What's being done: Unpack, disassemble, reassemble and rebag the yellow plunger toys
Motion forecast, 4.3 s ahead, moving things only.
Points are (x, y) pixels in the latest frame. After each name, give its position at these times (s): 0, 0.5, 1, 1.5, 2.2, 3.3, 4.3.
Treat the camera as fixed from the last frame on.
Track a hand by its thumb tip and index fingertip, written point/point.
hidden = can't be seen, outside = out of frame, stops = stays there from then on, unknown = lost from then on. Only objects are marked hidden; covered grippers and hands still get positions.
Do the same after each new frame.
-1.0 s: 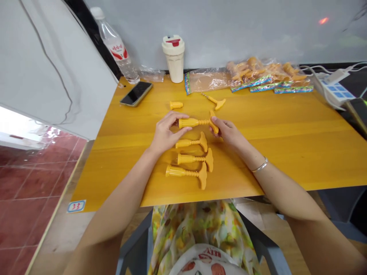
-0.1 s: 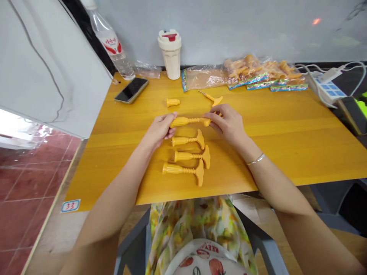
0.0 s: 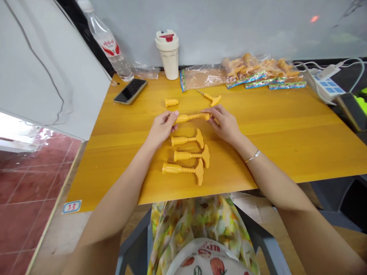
yellow plunger toy: (192, 117) (191, 120) (189, 123) (190, 126) stops
yellow T-handle plunger toy: (212, 99) (212, 99) (212, 99) (211, 96) (207, 102) (208, 110) (192, 120)
small yellow plunger cap: (171, 102) (171, 102) (171, 102) (171, 102) (165, 110) (176, 112) (173, 122)
left hand: (180, 112)/(174, 121) (183, 125)/(181, 119) (183, 126)/(180, 125) (177, 116)/(171, 111) (170, 112)/(165, 107) (178, 117)/(178, 109) (184, 123)/(182, 119)
right hand: (206, 118)/(201, 112) (203, 119)/(198, 115) (199, 123)/(194, 116) (207, 110)/(207, 100) (221, 87)/(214, 102) (223, 96)/(215, 110) (197, 122)/(196, 124)

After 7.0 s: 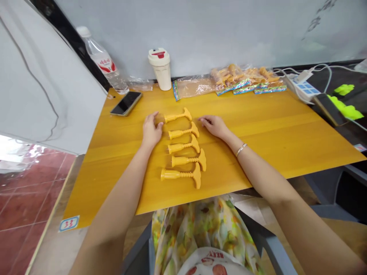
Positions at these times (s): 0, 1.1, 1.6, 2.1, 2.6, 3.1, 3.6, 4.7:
right hand: (202, 120)/(198, 121) (198, 124)/(194, 124) (198, 124)/(194, 124) (198, 124)/(194, 124) (198, 124)/(194, 124) (198, 123)/(195, 124) (199, 124)/(195, 124) (207, 110)/(204, 104)

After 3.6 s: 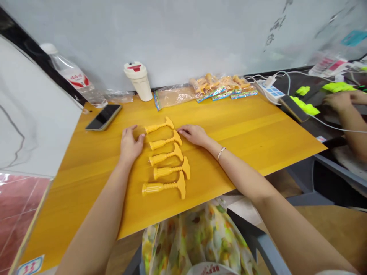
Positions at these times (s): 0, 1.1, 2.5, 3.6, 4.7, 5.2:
yellow plunger toy: (165, 186) (165, 186) (165, 186) (161, 185) (123, 208) (114, 214)
clear plastic bag with colorful header: (175, 96) (175, 96) (174, 94) (48, 245) (91, 219) (105, 219)
left hand: (142, 134)/(138, 125) (143, 134)/(138, 125) (134, 128)/(132, 121) (112, 206)/(116, 194) (160, 224)/(172, 216) (158, 217)/(165, 211)
right hand: (180, 130)/(177, 131) (188, 116)/(184, 111) (192, 105)/(188, 101) (178, 199)/(170, 189) (158, 215)/(154, 218) unknown

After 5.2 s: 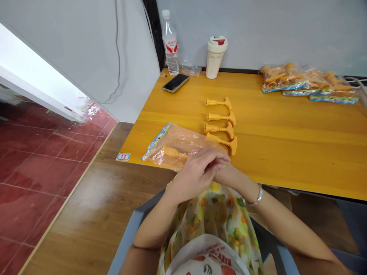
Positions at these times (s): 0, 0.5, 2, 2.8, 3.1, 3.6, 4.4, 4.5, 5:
yellow plunger toy: (179, 152) (171, 153) (176, 152) (178, 152) (175, 160) (178, 158) (179, 154) stops
yellow plunger toy: (222, 141) (222, 141) (190, 151) (183, 140) (181, 145) (184, 144) (185, 141) stops
yellow plunger toy: (220, 129) (220, 129) (220, 129) (220, 129) (220, 129) (220, 129) (218, 129) (219, 131) (248, 166)
clear plastic bag with colorful header: (181, 149) (177, 149) (183, 149) (187, 151) (186, 155) (187, 153) (188, 150) stops
left hand: (222, 164)/(230, 162) (211, 160)/(218, 160) (203, 178)/(211, 175) (207, 187)/(215, 186) (208, 186)/(217, 185) (207, 187)/(215, 185) (208, 183)/(212, 182) (209, 183)/(211, 180) (211, 179)/(214, 179)

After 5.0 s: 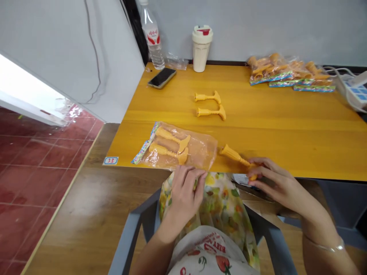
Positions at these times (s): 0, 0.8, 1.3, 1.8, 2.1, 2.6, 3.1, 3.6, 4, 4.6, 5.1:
yellow plunger toy: (169, 152) (163, 166) (165, 160) (168, 153) (169, 150) (169, 150) hidden hidden hidden hidden hidden
yellow plunger toy: (173, 137) (167, 146) (170, 146) (175, 134) (175, 134) (175, 134) (177, 139) (173, 141) hidden hidden hidden
yellow plunger toy: (238, 158) (169, 155) (170, 150) (170, 144) (170, 141) (170, 141) hidden hidden hidden hidden hidden
yellow plunger toy: (212, 112) (212, 112) (212, 112) (205, 112) (229, 112) (222, 146) (179, 157) (167, 162) (158, 157) (157, 152) (157, 152)
yellow T-handle plunger toy: (210, 97) (210, 97) (210, 97) (210, 97) (210, 97) (210, 97) (210, 97) (210, 97) (210, 97) (206, 96) (242, 146)
small yellow plunger cap: (200, 97) (200, 97) (200, 97) (200, 97) (200, 97) (200, 97) (200, 97) (200, 97) (200, 97) (228, 119) (261, 145)
clear plastic bag with colorful header: (177, 148) (172, 161) (175, 158) (179, 146) (178, 146) (180, 147) (179, 151) (177, 153) (178, 151) (177, 145) (176, 149)
left hand: (202, 175)/(205, 175) (206, 187)/(213, 186) (186, 167)/(180, 149) (187, 148)/(176, 131) (221, 170)/(205, 144) (213, 157)/(215, 156) (214, 166)/(218, 166) (215, 171)/(220, 171) (200, 166)/(192, 142) (194, 155)/(186, 136) (212, 153)/(218, 148)
right hand: (249, 180)/(245, 179) (179, 168)/(173, 162) (202, 160)/(196, 157) (204, 117)/(198, 102) (222, 113)/(225, 98) (232, 146)/(236, 139) (202, 157)/(193, 148) (197, 165)/(188, 158) (212, 151)/(209, 154) (200, 101)/(195, 94) (262, 143)/(262, 138)

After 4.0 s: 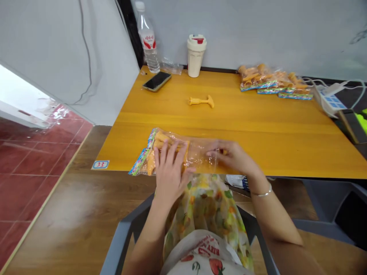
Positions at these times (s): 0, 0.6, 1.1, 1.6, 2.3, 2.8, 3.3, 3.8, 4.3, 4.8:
yellow plunger toy: (154, 159) (152, 154) (152, 154) (175, 163) hidden hidden hidden hidden hidden hidden
yellow T-handle plunger toy: (204, 102) (201, 100) (236, 149) (180, 143) hidden hidden hidden hidden hidden hidden
small yellow plunger cap: (194, 101) (222, 122) (254, 147) (195, 147) hidden hidden hidden hidden hidden hidden
clear plastic bag with colorful header: (174, 153) (173, 147) (172, 151) (183, 154) (185, 151) (196, 123) (184, 131) (185, 140) (182, 134) (185, 132)
left hand: (195, 168)/(188, 144) (189, 156)/(182, 138) (207, 154)/(213, 150) (220, 168)/(228, 168) (209, 181)/(205, 161) (212, 162)/(217, 144) unknown
right hand: (207, 153)/(205, 155) (196, 105)/(191, 97) (254, 145)/(254, 140) (204, 158)/(195, 145) (219, 147)/(219, 140) (204, 140)/(194, 138) (172, 160)/(169, 159) (215, 153)/(200, 153) (206, 146)/(204, 149) (205, 139)/(208, 149)

